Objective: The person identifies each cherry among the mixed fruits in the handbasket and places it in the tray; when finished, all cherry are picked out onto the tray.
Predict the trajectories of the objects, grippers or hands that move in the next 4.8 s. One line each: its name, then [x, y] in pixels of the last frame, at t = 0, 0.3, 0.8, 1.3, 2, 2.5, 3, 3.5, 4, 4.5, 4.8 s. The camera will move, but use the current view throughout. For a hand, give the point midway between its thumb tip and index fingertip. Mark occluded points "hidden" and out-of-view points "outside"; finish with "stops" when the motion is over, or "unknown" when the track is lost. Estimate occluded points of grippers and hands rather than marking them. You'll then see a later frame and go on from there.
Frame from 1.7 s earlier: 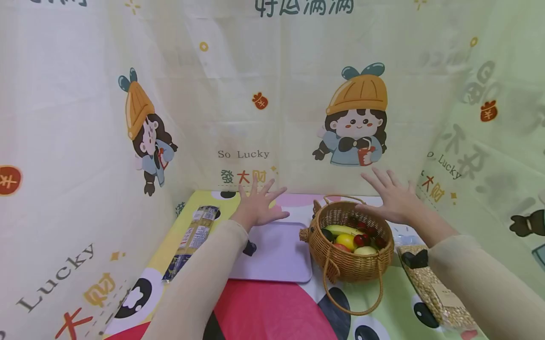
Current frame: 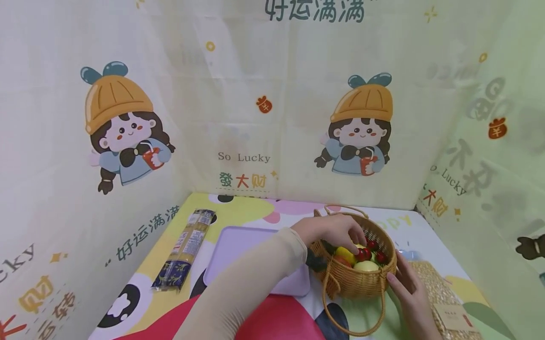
red cherry: [363, 255] [363, 255] [362, 255] [361, 255] [310, 210] [286, 239] [288, 247] [288, 248] hidden hidden hidden
left hand: [364, 254] [368, 255] [361, 265] [360, 259] [319, 215] [290, 242] [290, 252] [290, 252] [294, 239] [332, 239] [352, 250]

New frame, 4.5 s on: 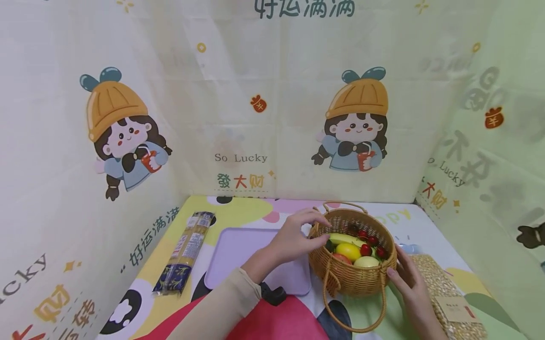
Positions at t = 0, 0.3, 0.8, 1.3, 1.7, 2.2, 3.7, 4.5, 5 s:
dark red cherry: [366, 249] [366, 249] [366, 249] [366, 249] [366, 249] hidden hidden [280, 223] [269, 238]
left hand: [331, 236] [351, 246] [361, 248] [367, 250] [368, 253] [371, 257] [351, 219] [282, 222] [270, 238]

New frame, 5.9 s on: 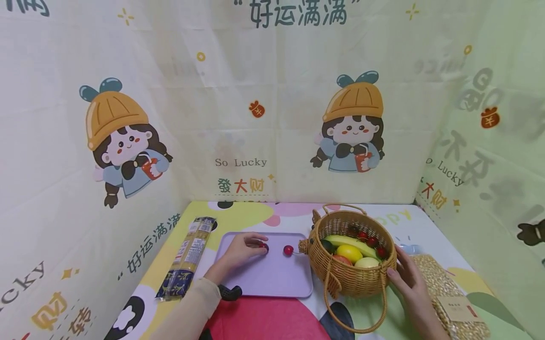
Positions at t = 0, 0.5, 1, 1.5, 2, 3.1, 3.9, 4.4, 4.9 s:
red cherry: [363, 235] [363, 235] [363, 235] [363, 235] [363, 235] hidden hidden [362, 234] [353, 229]
left hand: [266, 248] [258, 243] [275, 232] [330, 232] [355, 238] [367, 242] [360, 248] [363, 240] [360, 237]

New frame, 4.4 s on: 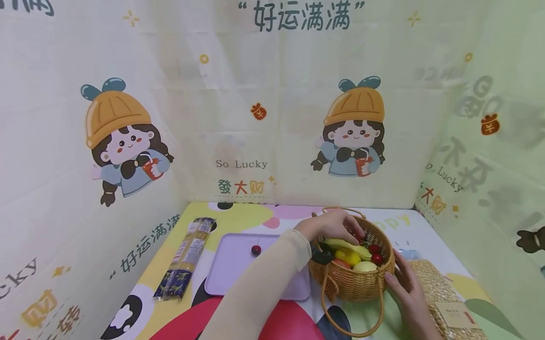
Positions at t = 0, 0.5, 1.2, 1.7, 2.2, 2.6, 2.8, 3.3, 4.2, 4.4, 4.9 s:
red cherry: [361, 237] [353, 232] [297, 253] [243, 251] [236, 245] stops
left hand: [363, 243] [359, 239] [300, 258] [245, 253] [235, 247] [237, 249] [237, 250] [241, 242] [335, 248] [355, 241] [374, 240]

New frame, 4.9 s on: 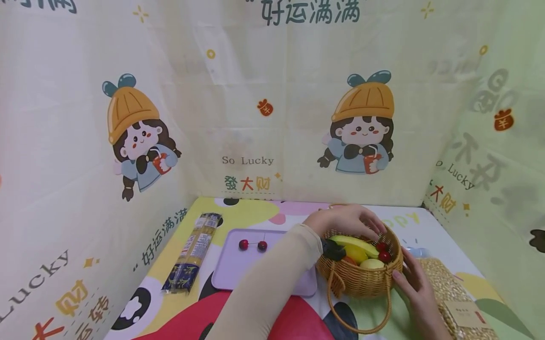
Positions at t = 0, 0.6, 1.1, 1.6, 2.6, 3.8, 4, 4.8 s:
red cherry: [382, 247] hidden hidden hidden [363, 238] [296, 266] [296, 271] [297, 281]
left hand: [383, 239] [384, 246] [389, 252] [380, 254] [370, 244] [301, 271] [300, 275] [301, 287]

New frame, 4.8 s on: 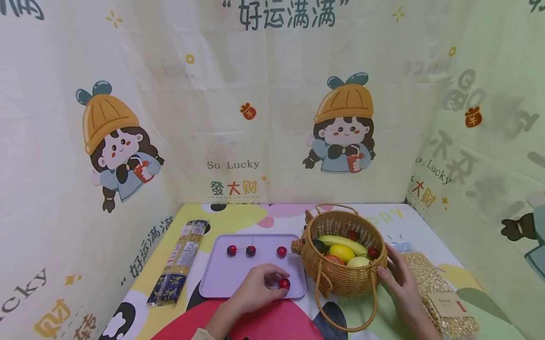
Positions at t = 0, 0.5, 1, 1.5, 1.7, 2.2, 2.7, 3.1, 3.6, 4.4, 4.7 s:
red cherry: [373, 253] [373, 253] [373, 253] [373, 253] [373, 253] [373, 253] [372, 254] [372, 254] [362, 239] [341, 225] [312, 239]
left hand: [288, 288] [306, 277] [341, 256] [356, 248] [359, 244] [370, 247] [378, 258] [377, 258] [362, 246] [345, 230] [316, 242]

